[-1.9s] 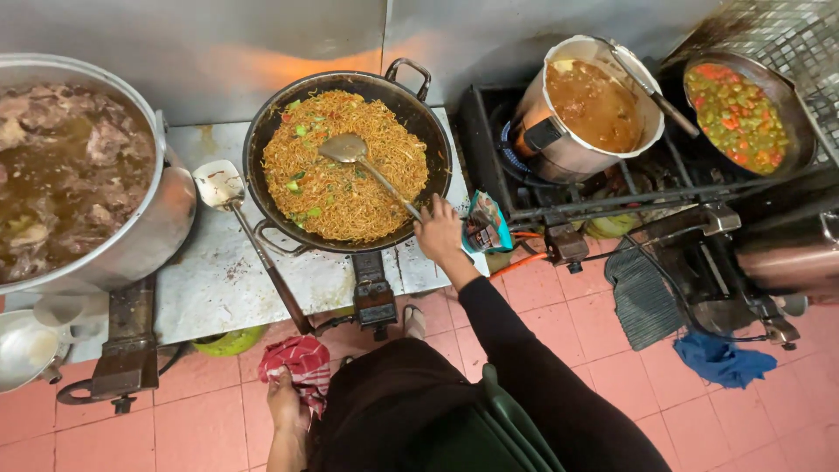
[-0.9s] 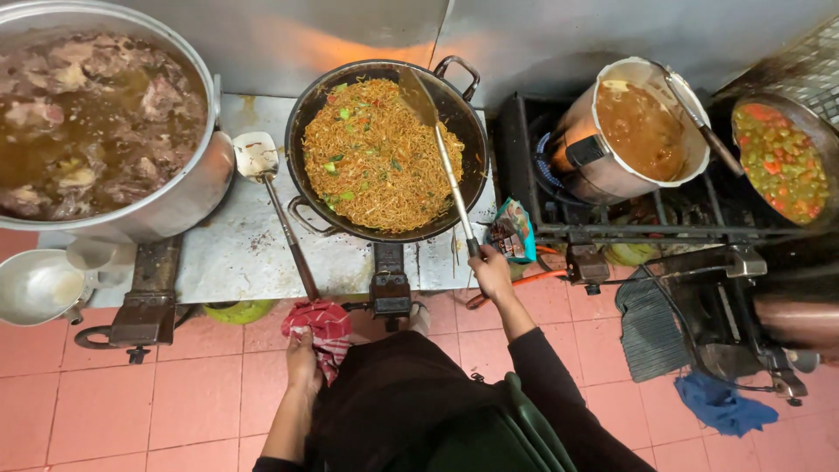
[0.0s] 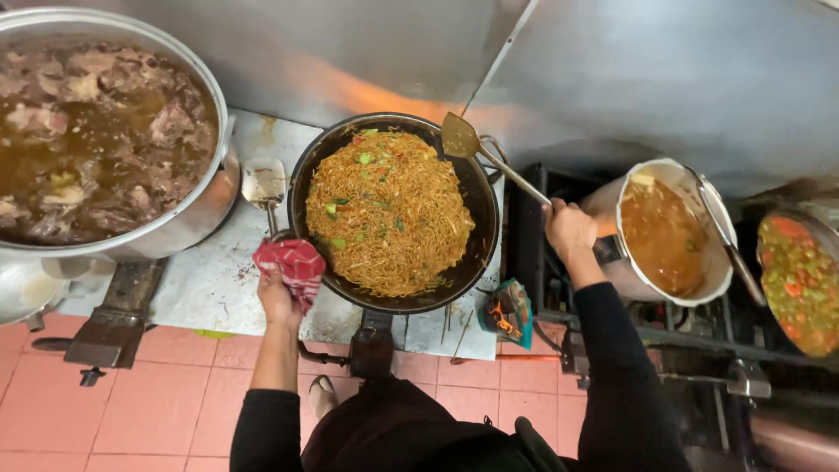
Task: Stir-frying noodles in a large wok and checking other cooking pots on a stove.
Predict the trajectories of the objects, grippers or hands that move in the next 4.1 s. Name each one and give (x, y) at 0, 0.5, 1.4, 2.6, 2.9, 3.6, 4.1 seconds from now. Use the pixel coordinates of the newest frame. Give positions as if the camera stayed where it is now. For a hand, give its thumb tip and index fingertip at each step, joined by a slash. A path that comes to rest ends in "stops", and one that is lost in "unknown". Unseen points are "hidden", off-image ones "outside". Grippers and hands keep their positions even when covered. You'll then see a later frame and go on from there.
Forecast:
metal wok spatula with dark handle: (514, 176) (408, 145) (510, 131) (516, 229) (526, 221) (446, 254) (463, 251)
red checked cloth: (291, 267) (268, 245) (262, 264) (312, 284) (324, 295) (330, 303) (302, 323)
left hand: (272, 267)/(275, 261) (244, 241)/(250, 239) (239, 259)/(244, 258) (298, 274)/(301, 279) (310, 280)/(312, 290) (313, 290)/(316, 292) (287, 310)/(287, 316)
right hand: (544, 209)/(551, 207) (443, 142)/(450, 134) (532, 135)/(545, 130) (553, 242)/(558, 234) (555, 230)/(554, 236) (452, 261)/(456, 269) (482, 278)/(493, 280)

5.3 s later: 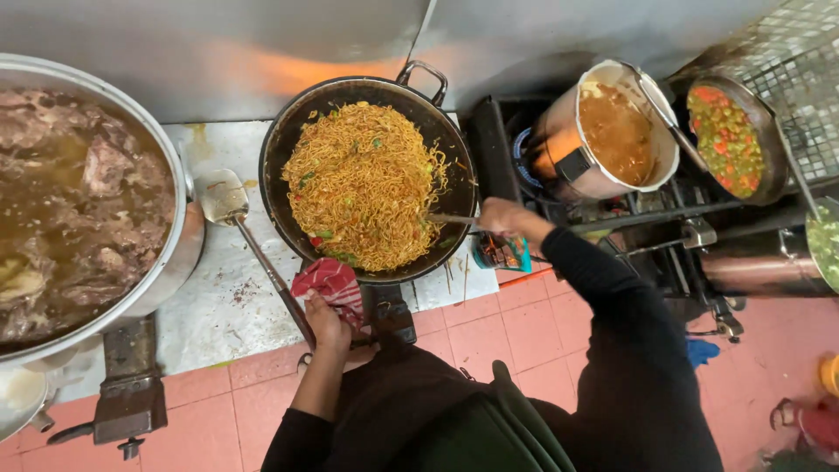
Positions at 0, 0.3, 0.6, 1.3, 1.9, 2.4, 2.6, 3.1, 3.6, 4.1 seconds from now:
metal wok spatula with dark handle: (459, 219) (414, 217) (431, 234) (464, 225) (501, 172) (438, 190) (449, 189) (479, 171) (459, 188) (436, 202)
red checked cloth: (330, 287) (325, 285) (307, 284) (279, 319) (310, 278) (302, 280) (297, 287) (303, 289) (318, 272) (305, 283)
left hand: (314, 284)/(311, 284) (309, 283)/(310, 277) (287, 281)/(288, 278) (259, 317)/(252, 319) (295, 279)/(286, 277) (287, 281)/(277, 280) (280, 281)/(262, 290) (291, 292)/(275, 297) (301, 275)/(294, 271) (288, 278)/(272, 285)
right hand: (477, 222)/(492, 234) (423, 225)/(427, 238) (443, 244)/(444, 254) (496, 243)/(499, 223) (516, 171)/(527, 175) (448, 202)/(453, 205) (469, 206)/(477, 207) (503, 175)/(507, 167) (470, 195)/(485, 201) (452, 217)/(455, 225)

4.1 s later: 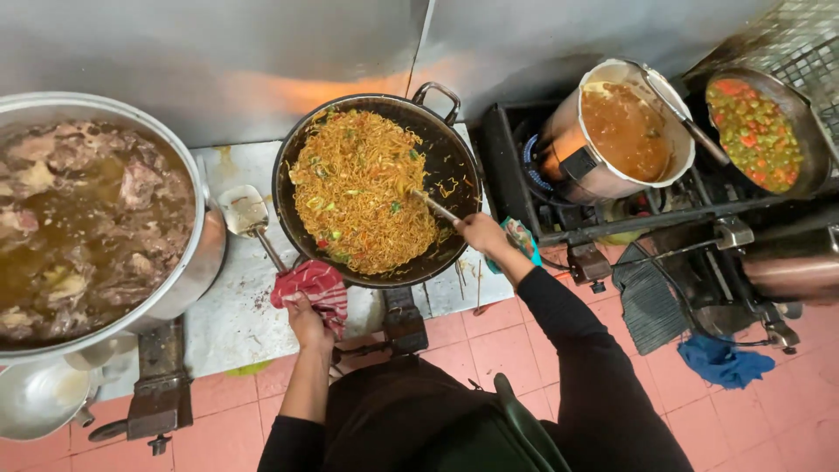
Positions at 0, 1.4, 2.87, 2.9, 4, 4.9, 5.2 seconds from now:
metal wok spatula with dark handle: (440, 210) (444, 230) (458, 214) (458, 212) (484, 222) stops
red checked cloth: (313, 291) (314, 285) (275, 361) (277, 360) (536, 359) (625, 290) (634, 286)
metal ladle with brown wooden handle: (682, 117) (682, 117) (682, 117) (682, 117) (682, 117) (680, 117) (662, 113)
left hand: (296, 286)/(282, 293) (304, 286)/(296, 284) (257, 363)/(262, 361) (260, 364)/(265, 362) (526, 353)/(528, 344) (621, 284)/(611, 277) (629, 281)/(620, 276)
right hand: (457, 224)/(461, 232) (454, 236)/(466, 251) (487, 244)/(492, 229) (482, 245)/(488, 230) (579, 362)/(563, 337) (748, 173)/(766, 151) (735, 159)/(745, 136)

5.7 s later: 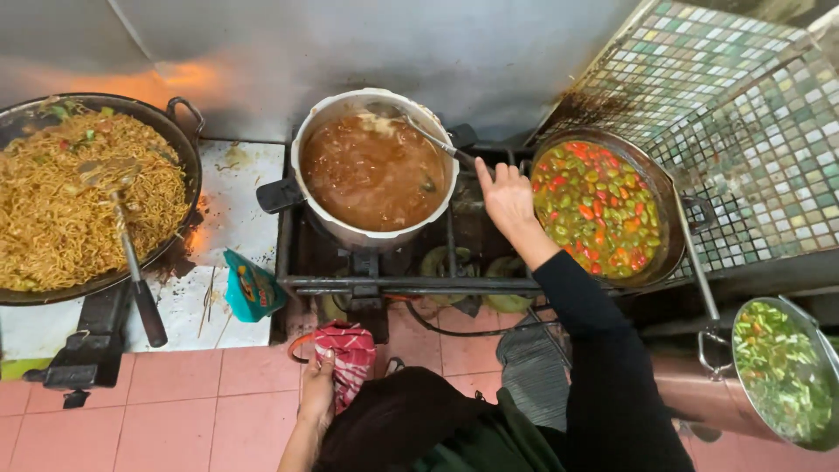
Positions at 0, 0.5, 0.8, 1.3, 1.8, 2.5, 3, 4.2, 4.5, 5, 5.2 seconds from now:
red checked cloth: (346, 358) (324, 369) (316, 377) (317, 368) (328, 369) (330, 375) (335, 371) (322, 376) (323, 375) (329, 370) (328, 370)
metal ladle with brown wooden handle: (443, 144) (441, 170) (444, 183) (428, 212) (416, 214) (425, 206) (435, 168) (399, 191) (406, 207) (424, 210) (432, 211)
left hand: (328, 354)/(332, 343) (304, 372)/(310, 362) (297, 378)/(303, 366) (300, 371)/(303, 358) (310, 370)/(313, 358) (314, 375)/(316, 362) (318, 371)/(324, 361) (304, 376)/(310, 367) (306, 377)/(311, 366) (314, 372)/(317, 359) (313, 372)/(318, 359)
right hand: (491, 181)/(483, 156) (457, 175)/(461, 179) (464, 174)/(470, 167) (447, 217)/(447, 208) (446, 229)/(446, 222) (463, 236)/(466, 227) (484, 204)/(484, 185) (415, 203)/(418, 193) (432, 219)/(430, 211) (464, 230)/(460, 222) (470, 232)/(467, 225)

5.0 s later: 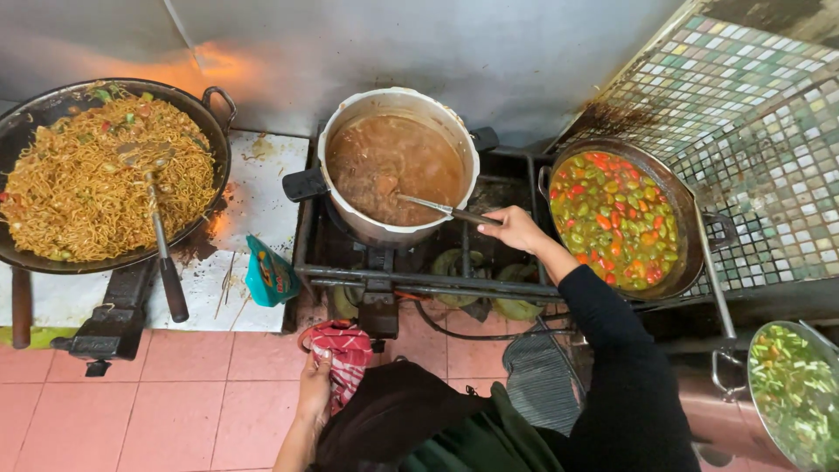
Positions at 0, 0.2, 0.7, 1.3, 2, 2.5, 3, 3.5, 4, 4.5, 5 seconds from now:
red checked cloth: (341, 355) (340, 355) (340, 354) (341, 351) (323, 351) (326, 349) (334, 352) (346, 356) (338, 359) (328, 355) (327, 353)
metal ladle with brown wooden handle: (446, 208) (452, 210) (451, 197) (443, 152) (461, 186) (437, 215) (432, 204) (464, 175) (452, 159) (471, 199) (427, 205)
left hand: (326, 355)/(330, 343) (326, 355)/(331, 344) (325, 354)/(330, 342) (326, 348)/(332, 337) (309, 351)/(310, 337) (309, 349)/(315, 339) (320, 350)/(324, 339) (332, 352)/(337, 340) (324, 353)/(328, 341) (312, 355)/(315, 341) (311, 354)/(318, 345)
right hand: (484, 230)/(482, 222) (490, 232)/(487, 226) (488, 233)/(490, 221) (492, 178)/(483, 156) (488, 179)/(494, 175) (468, 227)/(462, 219) (461, 231)/(455, 222) (511, 213)/(508, 191) (475, 168)/(476, 157) (497, 197)/(496, 192) (463, 224)/(454, 215)

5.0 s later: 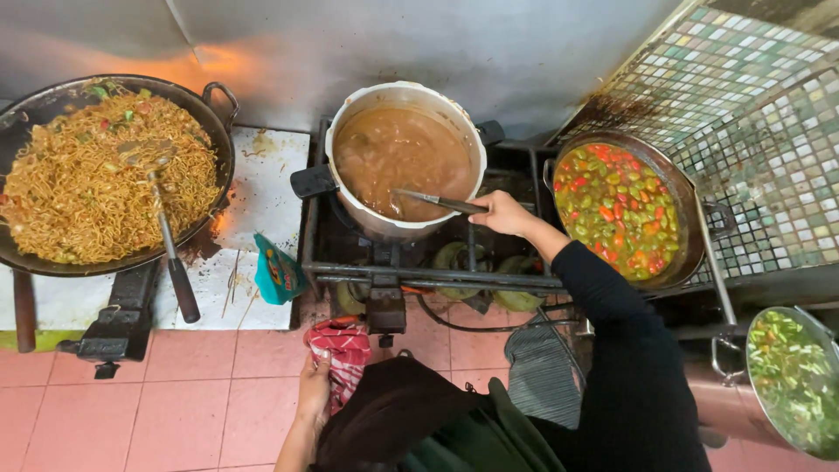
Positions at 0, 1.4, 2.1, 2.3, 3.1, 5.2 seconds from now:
metal wok spatula with dark handle: (165, 227) (165, 227) (165, 227) (165, 227) (165, 227) (142, 224)
red checked cloth: (340, 353) (317, 391) (292, 426) (294, 428) outside outside
metal ladle with brown wooden handle: (439, 202) (479, 190) (475, 170) (472, 170) (470, 192) (470, 192)
left hand: (324, 354)/(330, 344) (300, 390)/(308, 380) (273, 428)/(280, 411) (277, 427)/(282, 410) outside outside
right hand: (476, 220)/(466, 211) (500, 250)/(507, 229) (483, 221)/(496, 194) (481, 218)/(498, 190) (155, 349)/(158, 309) (159, 288)/(180, 266)

